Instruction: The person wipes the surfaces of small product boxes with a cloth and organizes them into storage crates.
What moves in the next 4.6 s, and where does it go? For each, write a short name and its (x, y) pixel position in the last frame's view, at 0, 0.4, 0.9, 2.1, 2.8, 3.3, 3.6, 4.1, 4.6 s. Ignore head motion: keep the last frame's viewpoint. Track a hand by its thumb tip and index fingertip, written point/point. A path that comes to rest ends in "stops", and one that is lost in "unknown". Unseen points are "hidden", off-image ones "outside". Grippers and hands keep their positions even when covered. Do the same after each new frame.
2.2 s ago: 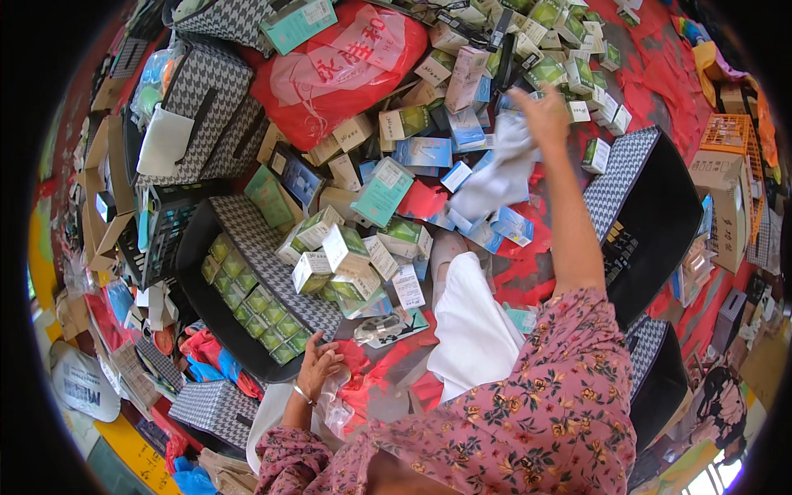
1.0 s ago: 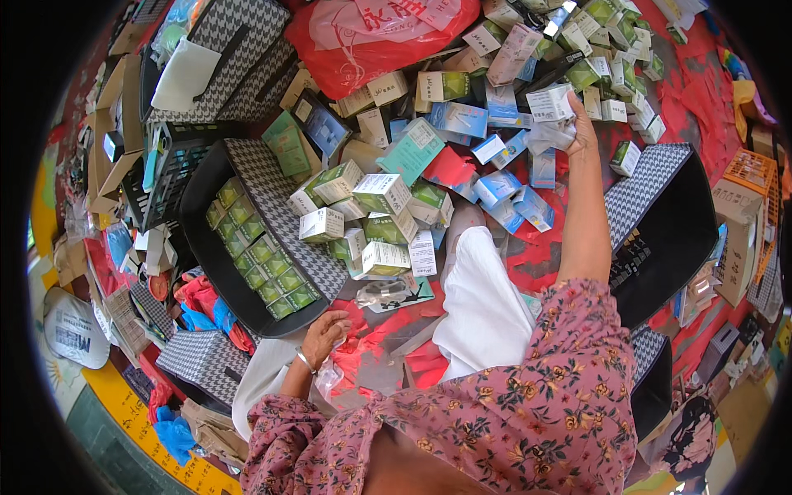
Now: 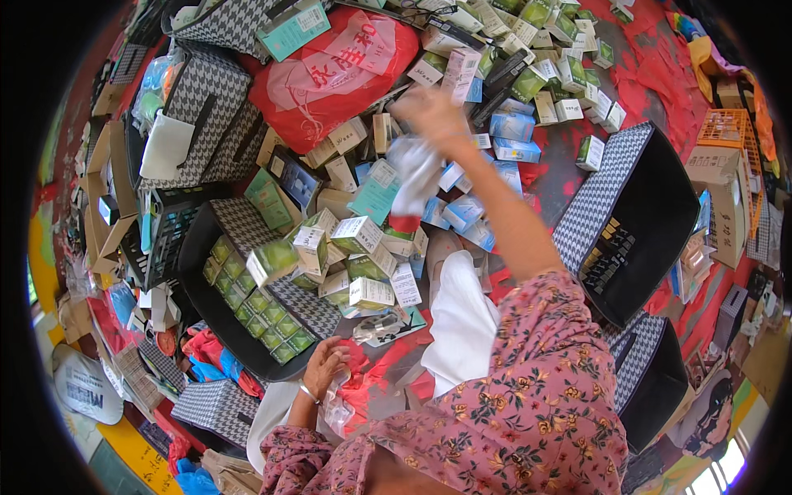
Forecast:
light grey cloth: (415, 173) (484, 127) (474, 153) (303, 365) (272, 272) (265, 274) (262, 278) (242, 345) (220, 370)
green and white product box: (273, 261) (270, 269) (270, 269) (270, 269) (270, 269) (290, 248) (257, 285) (235, 374) (210, 373)
green and white product box: (530, 83) (523, 85) (482, 123) hidden (322, 292) stops
left hand: (336, 351)/(340, 341) (339, 358)/(343, 350) (336, 364)/(340, 355) (305, 367)/(313, 354) (251, 318)/(244, 297) (284, 260)/(271, 242) (256, 302)/(243, 274) (240, 388)/(211, 344) (188, 376)/(197, 345)
right hand: (408, 115)/(417, 103) (519, 91)/(535, 82) (488, 123)/(500, 118) (233, 340)/(260, 329) (247, 241)/(258, 241) (246, 271)/(279, 255) (240, 264)/(270, 255) (232, 354)/(228, 333) (220, 379)/(211, 363)

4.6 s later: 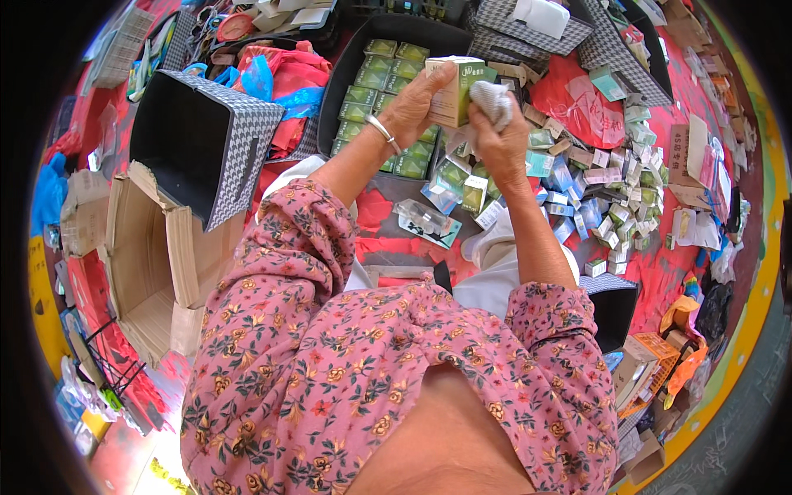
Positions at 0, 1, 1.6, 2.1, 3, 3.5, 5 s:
light grey cloth: (490, 106) (536, 127) (535, 151) (482, 159) (527, 122) (572, 143) (486, 74)
green and white product box: (454, 89) (480, 107) (456, 81) (476, 95) (492, 119) (471, 80) (450, 46)
left hand: (444, 63)/(462, 70) (469, 88)/(500, 98) (437, 68)/(478, 77) (468, 83)/(456, 73) (493, 127)/(495, 98) (467, 76)/(463, 72) (447, 237)/(445, 216)
right hand: (472, 105)/(480, 93) (584, 105)/(568, 97) (584, 107)/(572, 100) (480, 109)/(483, 97) (532, 91)/(530, 76) (491, 93)/(523, 71) (459, 51)/(470, 44)

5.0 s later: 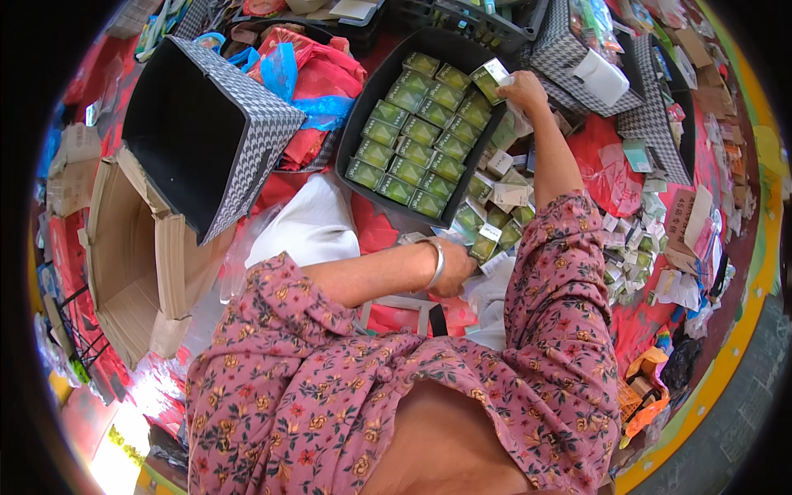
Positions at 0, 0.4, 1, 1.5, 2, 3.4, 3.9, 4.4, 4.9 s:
light grey cloth: (520, 119) (527, 99) (521, 115) (565, 141) (527, 255) (512, 242) (547, 187) (566, 212) (538, 214)
green and white product box: (491, 80) (481, 90) (474, 95) hidden hidden hidden hidden hidden hidden
green and white product box: (529, 215) (529, 215) (529, 215) (529, 215) (530, 215) (510, 139) (520, 220) (501, 205) (541, 194)
left hand: (456, 294)/(456, 269) (449, 295)/(452, 271) (441, 298)/(448, 276) (421, 285)/(424, 261) (431, 251)/(431, 232) (481, 103)/(506, 117) (515, 165)/(529, 181) (500, 154)/(519, 170) (522, 155)/(537, 163)
right hand: (499, 89)/(512, 82) (494, 93)/(496, 86) (485, 97)/(485, 96) (585, 110)/(578, 110) (522, 218)/(534, 228) (552, 189)/(521, 199) (546, 174)/(550, 164) (514, 186)/(516, 180) (563, 174)/(555, 173)

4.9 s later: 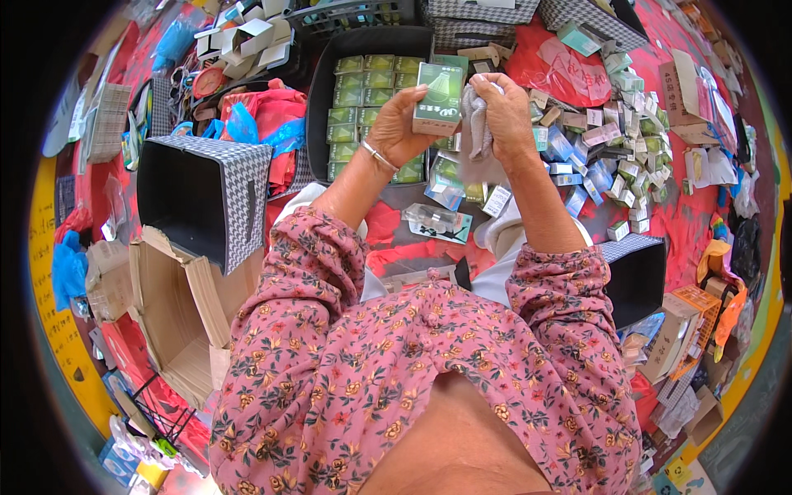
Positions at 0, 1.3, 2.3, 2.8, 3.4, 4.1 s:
light grey cloth: (476, 126) (496, 110) (481, 124) (453, 130) (479, 158) (415, 172)
green and white product box: (438, 99) (443, 102) (400, 94) (409, 92) (428, 111) (351, 162)
left hand: (418, 82)/(447, 83) (415, 93)/(458, 88) (373, 74)/(403, 69) (395, 79)/(400, 90) (440, 106)/(421, 118) (448, 262)/(438, 254)
right hand: (475, 78)/(470, 83) (515, 60)/(510, 64) (484, 60)/(483, 63) (420, 110)/(447, 78) (452, 121)/(474, 110) (365, 168)/(371, 160)

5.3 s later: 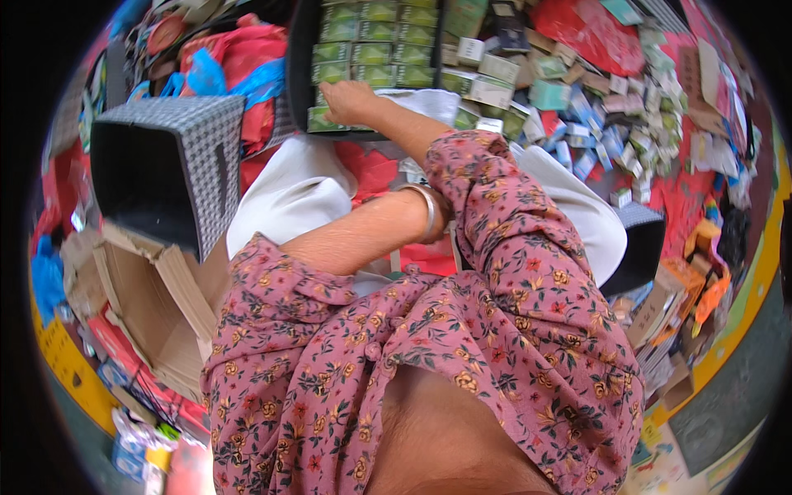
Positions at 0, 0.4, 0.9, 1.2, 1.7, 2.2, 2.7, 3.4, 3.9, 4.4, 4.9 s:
light grey cloth: (423, 105) (539, 90) (522, 147) (560, 107) (505, 113) (507, 64) (519, 64) (533, 63) (486, 77) (491, 70) (461, 90)
green and white product box: (327, 118) (309, 121) stops
green and white product box: (514, 124) (514, 124) (499, 126) (525, 90) (396, 157) (463, 176) (448, 149) (477, 151) (437, 189) (375, 99) (378, 96)
left hand: (443, 230)/(439, 219) (388, 138)/(390, 131) (402, 162)/(407, 150) (451, 82)/(453, 73) (407, 36)/(460, 56) (444, 54)/(483, 73) (461, 102)/(450, 39) (449, 106)/(469, 50) (469, 103)/(463, 34) (354, 4)/outside (385, 9)/(429, 13)
right hand: (330, 113)/(334, 93) (533, 76)/(535, 77) (506, 122)/(516, 113) (543, 74)/(545, 76) (481, 29)/(488, 47) (529, 5)/outside (547, 3)/(524, 7) (553, 8)/(542, 5) (510, 15)/(496, 13) outside/(488, 9) (471, 8)/(472, 12)

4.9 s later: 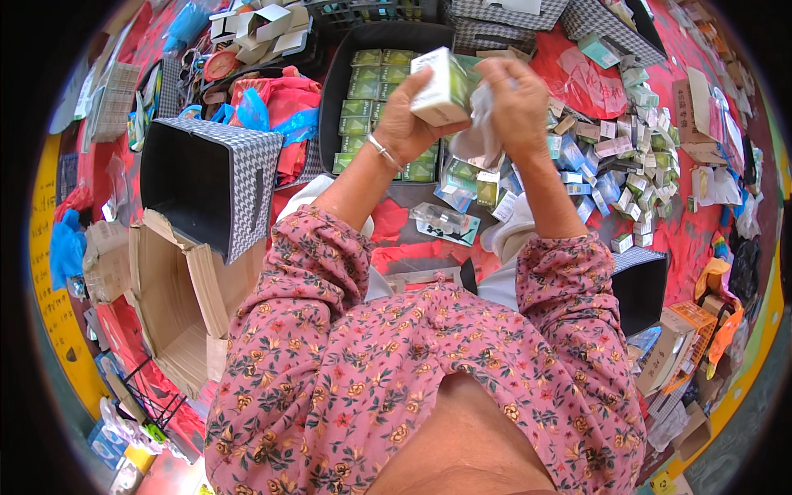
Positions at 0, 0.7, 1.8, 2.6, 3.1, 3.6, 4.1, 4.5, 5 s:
light grey cloth: (479, 129) (513, 119) (458, 175) (475, 157) (513, 198) (543, 141) (504, 134) (470, 102) (529, 120)
green and white product box: (484, 157) (484, 157) (484, 157) (489, 158) (491, 159) (487, 100) (442, 95) (449, 111) (463, 104)
green and white product box: (441, 87) (408, 99) (388, 165) (396, 165) (396, 165) hidden hidden hidden hidden
left hand: (425, 66)/(454, 72) (437, 78)/(441, 79) (342, 62)/(326, 63) (357, 65)/(357, 70) (392, 67)/(388, 69) (433, 83)/(453, 99) (402, 68)/(465, 83) (439, 79)/(476, 91) (457, 100)/(455, 72)
right hand: (484, 65)/(484, 69) (496, 70)/(503, 61) (408, 175)/(407, 159) (453, 127)/(453, 128) (495, 169)/(510, 155) (508, 117)/(507, 78) (470, 114)/(470, 71) (496, 61)/(495, 55) (523, 61)/(514, 72)

